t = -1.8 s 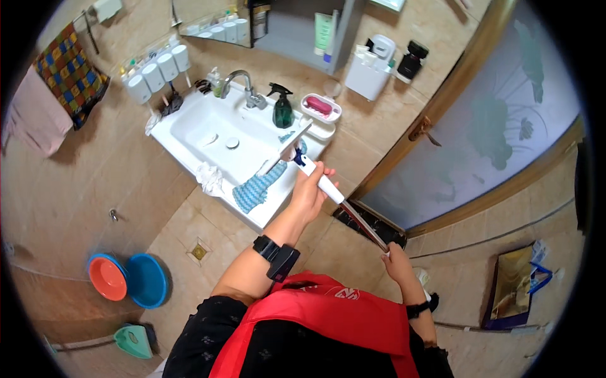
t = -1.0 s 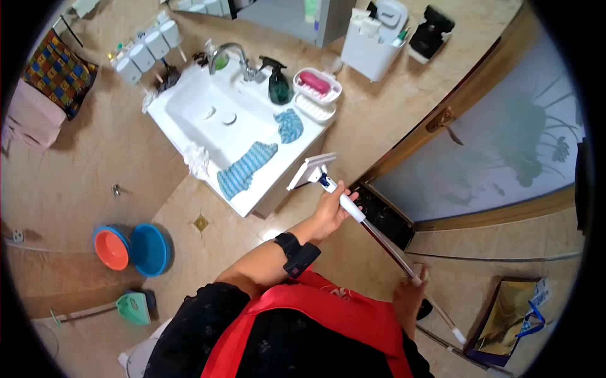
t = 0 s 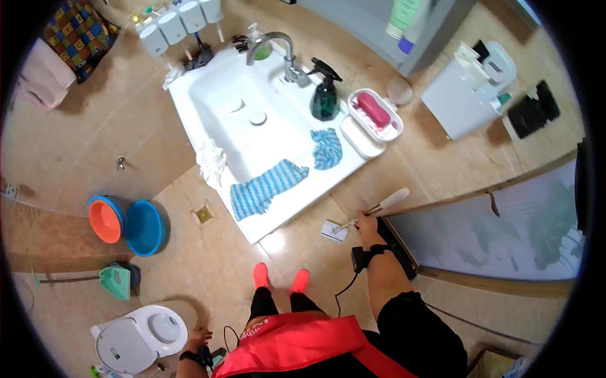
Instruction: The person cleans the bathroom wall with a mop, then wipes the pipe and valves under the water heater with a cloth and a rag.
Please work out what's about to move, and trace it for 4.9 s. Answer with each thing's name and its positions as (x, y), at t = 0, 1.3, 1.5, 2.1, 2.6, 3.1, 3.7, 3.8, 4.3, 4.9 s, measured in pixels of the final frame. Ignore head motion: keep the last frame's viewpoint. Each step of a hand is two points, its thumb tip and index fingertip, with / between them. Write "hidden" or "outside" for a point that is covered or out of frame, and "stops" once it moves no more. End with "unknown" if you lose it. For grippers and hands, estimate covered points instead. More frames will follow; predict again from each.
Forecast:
white cloth: (211, 162) (211, 162) (211, 162) (211, 159) (195, 149) (183, 208) (145, 338) (149, 352) outside outside
left hand: (208, 327)/(209, 328) (198, 219)/(203, 214) (189, 213)/(193, 209) (214, 182)/(212, 172) (189, 151)/(200, 145) (171, 208)/(182, 198) (172, 322)/(169, 300) (164, 330)/(162, 313) (147, 374)/(146, 362) (151, 371)/(152, 362)
right hand: (358, 208)/(360, 214) (367, 191)/(375, 189) (361, 198)/(369, 193) (354, 220)/(371, 214) (320, 231)/(318, 224) (222, 182)/(215, 181) (151, 320)/(130, 320) (142, 328)/(126, 333) (161, 368)/(152, 365) (138, 348)/(135, 343)

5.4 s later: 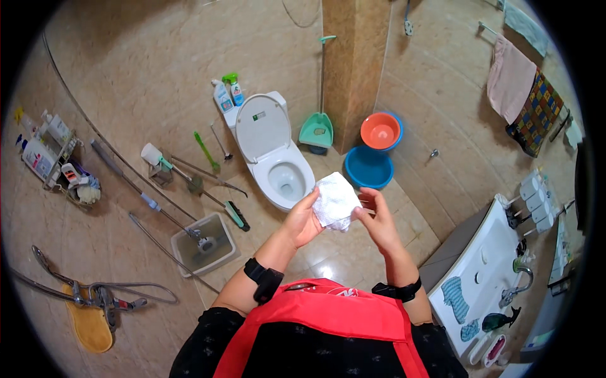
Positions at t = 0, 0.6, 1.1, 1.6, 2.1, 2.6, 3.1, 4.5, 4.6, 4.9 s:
white cloth: (335, 201) (332, 199) (229, 144) (199, 62) (179, 10) outside hidden outside outside outside
left hand: (317, 187)/(335, 185) (315, 196)/(326, 193) (216, 139)/(222, 133) (195, 62)/(195, 60) (179, 13)/(177, 11) outside outside outside outside outside
right hand: (358, 207)/(361, 196) (340, 191)/(340, 185) (316, 181)/(317, 174) (343, 164)/(345, 161) (340, 147)/(342, 144) (339, 152)/(342, 152) (329, 159)/(332, 159) (320, 163)/(322, 160) (319, 162)/(321, 159) (286, 82)/(289, 81)

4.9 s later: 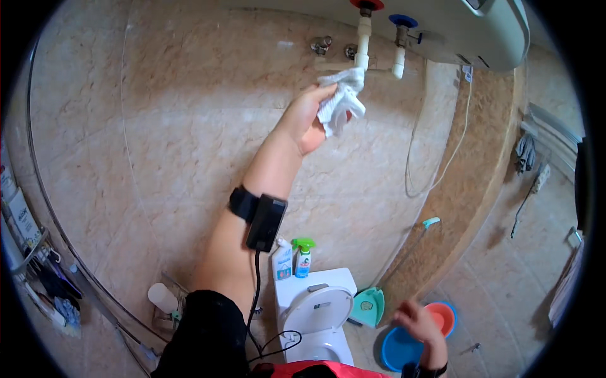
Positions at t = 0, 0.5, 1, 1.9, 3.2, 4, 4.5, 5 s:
white cloth: (341, 98) (355, 217) (335, 208) (313, 53) (356, 66) (356, 52) (363, 252) (337, 341)
left hand: (334, 86)/(344, 83) (347, 205)/(356, 196) (335, 203)/(338, 198) (313, 55)/(306, 49) (348, 55)/(346, 45) (349, 48)/(353, 46) (358, 241)/(363, 235) (329, 335)/(330, 330)
right hand: (396, 316)/(398, 311) (375, 209)/(377, 204) (342, 234)/(339, 210) (406, 333)/(411, 319) (396, 340)/(397, 329) (384, 348)/(387, 338) (383, 333)/(383, 320) (346, 347)/(340, 344)

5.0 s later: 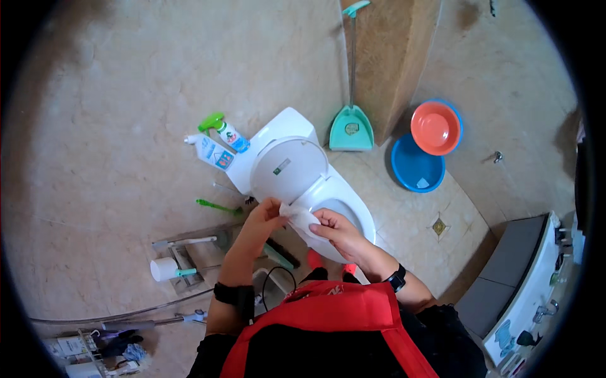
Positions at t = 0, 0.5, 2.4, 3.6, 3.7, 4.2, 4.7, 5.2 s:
white cloth: (301, 220) (326, 215) hidden hidden hidden outside hidden hidden
left hand: (287, 217)/(287, 207) (314, 227)/(315, 220) (362, 298)/(355, 297) (374, 321)/(363, 320) (370, 321)/(360, 320) (352, 321)/(343, 319) (332, 303)/(328, 299) (327, 302)/(323, 298)
right hand: (313, 226)/(306, 223) (339, 214)/(333, 205) unknown

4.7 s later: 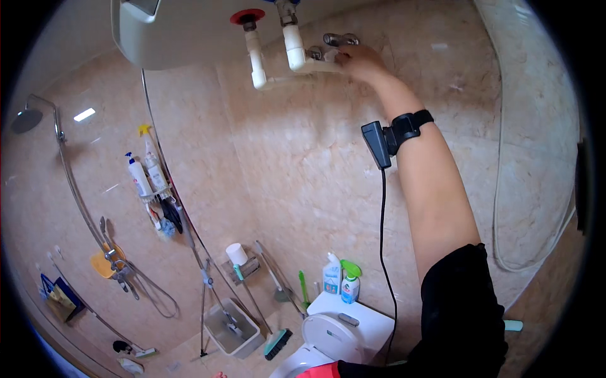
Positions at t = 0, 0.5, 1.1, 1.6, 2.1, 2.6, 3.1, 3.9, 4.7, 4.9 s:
white cloth: (333, 57) (324, 53) (347, 49) (359, 65) (351, 69) (350, 70) (344, 68) (308, 89) (325, 25) (311, 38)
left hand: (216, 372)/(220, 370) (217, 369)/(221, 367) (211, 370)/(217, 366) (215, 372)/(220, 369) (211, 374)/(217, 371) (211, 376)/(215, 373) (209, 373)/(213, 369) outside (220, 375)/(222, 375) (222, 375)/(224, 374)
right hand: (337, 56)/(337, 52) (323, 52)/(323, 53) (351, 41)/(348, 43) (365, 64)/(361, 52) (350, 68)/(350, 52) (353, 69)/(347, 55) (345, 75)/(345, 68) (316, 91)/(312, 77) (343, 33)/(320, 21) (333, 44)/(307, 35)

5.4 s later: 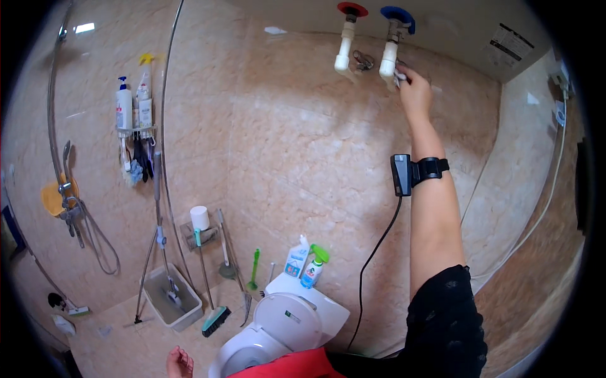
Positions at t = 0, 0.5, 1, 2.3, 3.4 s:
white cloth: (401, 77) (416, 65) (412, 55) (437, 85) (393, 99)
left hand: (175, 352)/(178, 349) (176, 353)/(178, 351) (191, 348)/(192, 344) (178, 353)/(179, 351) (171, 355)/(173, 357)
right hand: (405, 78)/(399, 61) (418, 69)/(417, 56) (423, 69)/(414, 61) (436, 85)/(434, 73) (392, 98)/(391, 93)

